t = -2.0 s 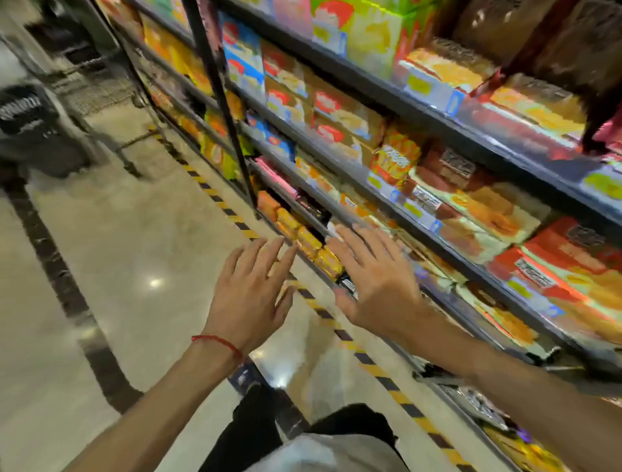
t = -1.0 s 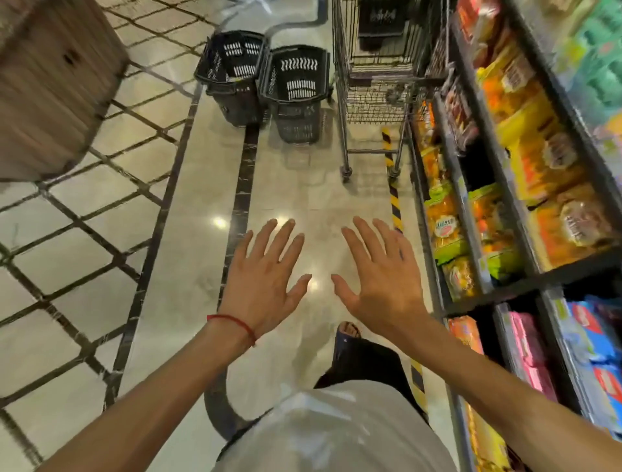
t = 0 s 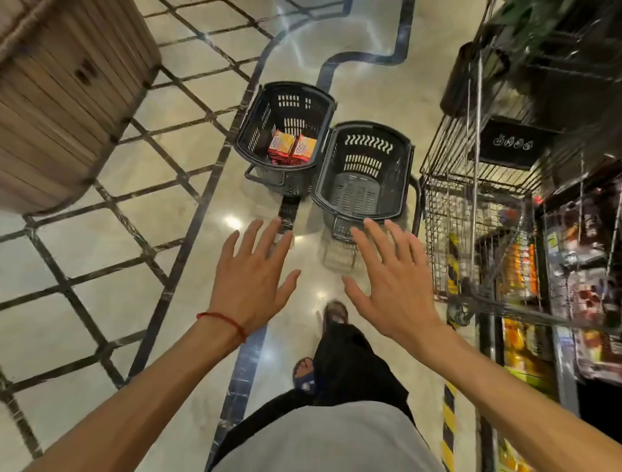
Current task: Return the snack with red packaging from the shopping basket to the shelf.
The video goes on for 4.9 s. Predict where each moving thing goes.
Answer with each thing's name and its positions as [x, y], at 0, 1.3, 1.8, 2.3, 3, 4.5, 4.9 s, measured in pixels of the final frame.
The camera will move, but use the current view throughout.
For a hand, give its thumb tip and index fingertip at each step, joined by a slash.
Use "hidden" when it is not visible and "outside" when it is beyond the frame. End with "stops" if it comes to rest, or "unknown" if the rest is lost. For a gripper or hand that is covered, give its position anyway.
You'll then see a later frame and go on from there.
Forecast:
red and yellow biscuit packet: [304, 148] [304, 148] [304, 148] [303, 147] [307, 131] [308, 77] [288, 73]
red and yellow biscuit packet: [282, 145] [282, 145] [282, 145] [282, 145] [282, 145] [278, 86] [265, 75]
left hand: [295, 270]/[281, 235] [255, 81]/[257, 69] [279, 124]/[277, 119] [281, 139]/[278, 135] [279, 137]/[275, 137] [277, 80]/[273, 86] [260, 63]/[269, 63]
right hand: [347, 273]/[361, 231] [290, 78]/[295, 63] [300, 131]/[302, 120] [302, 153]/[307, 137] [307, 131]/[314, 128] [306, 76]/[316, 73] [286, 69]/[300, 73]

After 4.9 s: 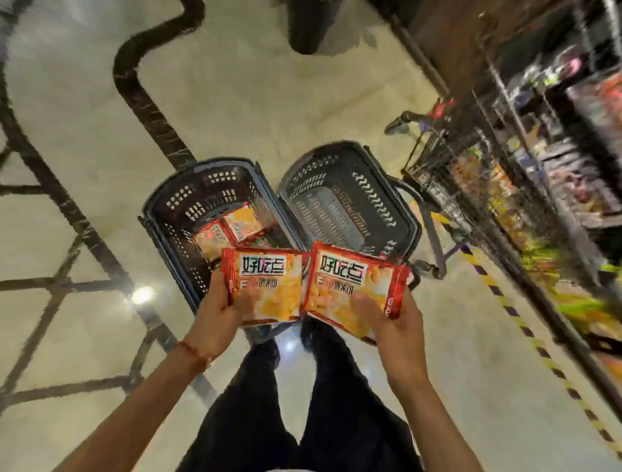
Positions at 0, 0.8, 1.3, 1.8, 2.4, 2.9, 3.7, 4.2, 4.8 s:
red and yellow biscuit packet: [355, 290] outside outside outside outside outside outside outside outside
red and yellow biscuit packet: [264, 285] outside outside outside outside outside outside outside outside
left hand: [254, 287]/[244, 262] outside outside outside outside outside outside outside outside
right hand: [358, 295]/[367, 274] outside outside outside outside outside outside outside outside

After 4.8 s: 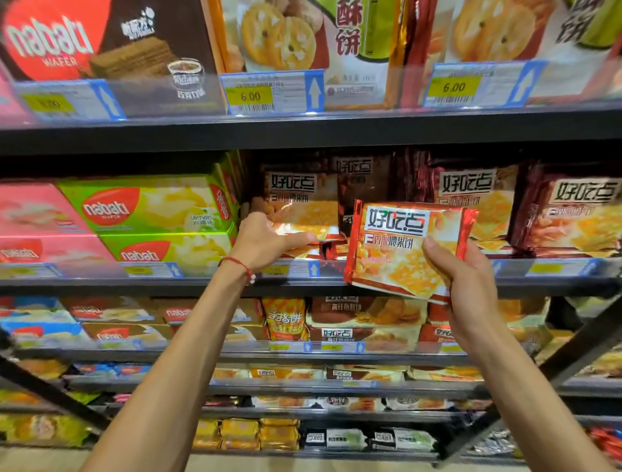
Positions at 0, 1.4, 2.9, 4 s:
red and yellow biscuit packet: [408, 250] [386, 232] [357, 184] [364, 181]
red and yellow biscuit packet: [301, 204] [285, 185] stops
left hand: [317, 235]/[278, 237] [357, 240]/[346, 214] [318, 225]/[297, 249] [321, 284]/[312, 253]
right hand: [426, 242]/[424, 230] [408, 215]/[424, 208] [382, 220]/[382, 218] [344, 286]/[344, 251]

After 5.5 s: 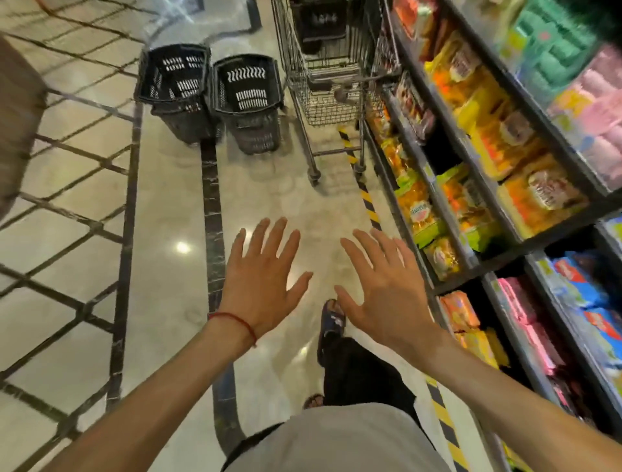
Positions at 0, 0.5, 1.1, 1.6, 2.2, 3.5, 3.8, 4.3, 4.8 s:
left hand: [308, 271]/[290, 235] [243, 116]/[227, 102] [148, 29]/[140, 25] [129, 3]/outside [141, 36]/[139, 32] [178, 93]/[177, 91] [178, 94]/[176, 91] [179, 92]/[176, 91] [191, 102]/[183, 102]
right hand: [338, 284]/[349, 241] [272, 111]/[274, 86] [173, 19]/[179, 8] outside [158, 28]/[164, 21] [200, 105]/[212, 104] [201, 104]/[211, 100] [199, 94]/[209, 94] [204, 98]/[214, 97]

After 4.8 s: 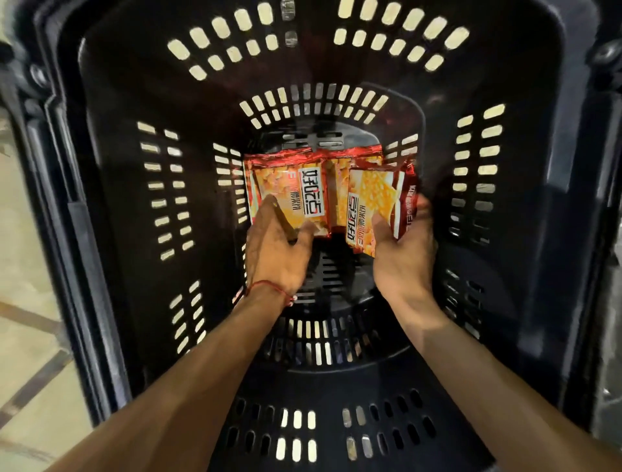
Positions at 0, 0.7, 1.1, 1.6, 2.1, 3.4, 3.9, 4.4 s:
red and yellow biscuit packet: [379, 207] [383, 221] outside hidden hidden hidden hidden hidden
red and yellow biscuit packet: [290, 198] [300, 214] [306, 375] hidden hidden hidden hidden hidden
left hand: [311, 219]/[268, 193] [322, 222]/[279, 218] outside/[239, 471] unknown
right hand: [375, 214]/[409, 192] [379, 232]/[413, 201] outside unknown

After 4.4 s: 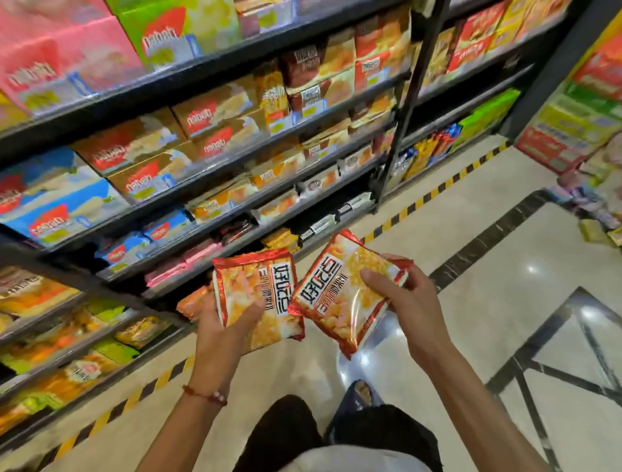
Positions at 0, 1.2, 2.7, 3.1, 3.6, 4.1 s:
red and yellow biscuit packet: [350, 290] [391, 17] outside outside stops
red and yellow biscuit packet: [258, 300] [332, 66] [271, 4] outside outside outside
left hand: [263, 303]/[247, 285] [340, 57]/[305, 56] outside outside outside outside
right hand: [365, 273]/[374, 263] [403, 21]/[397, 19] outside outside outside outside

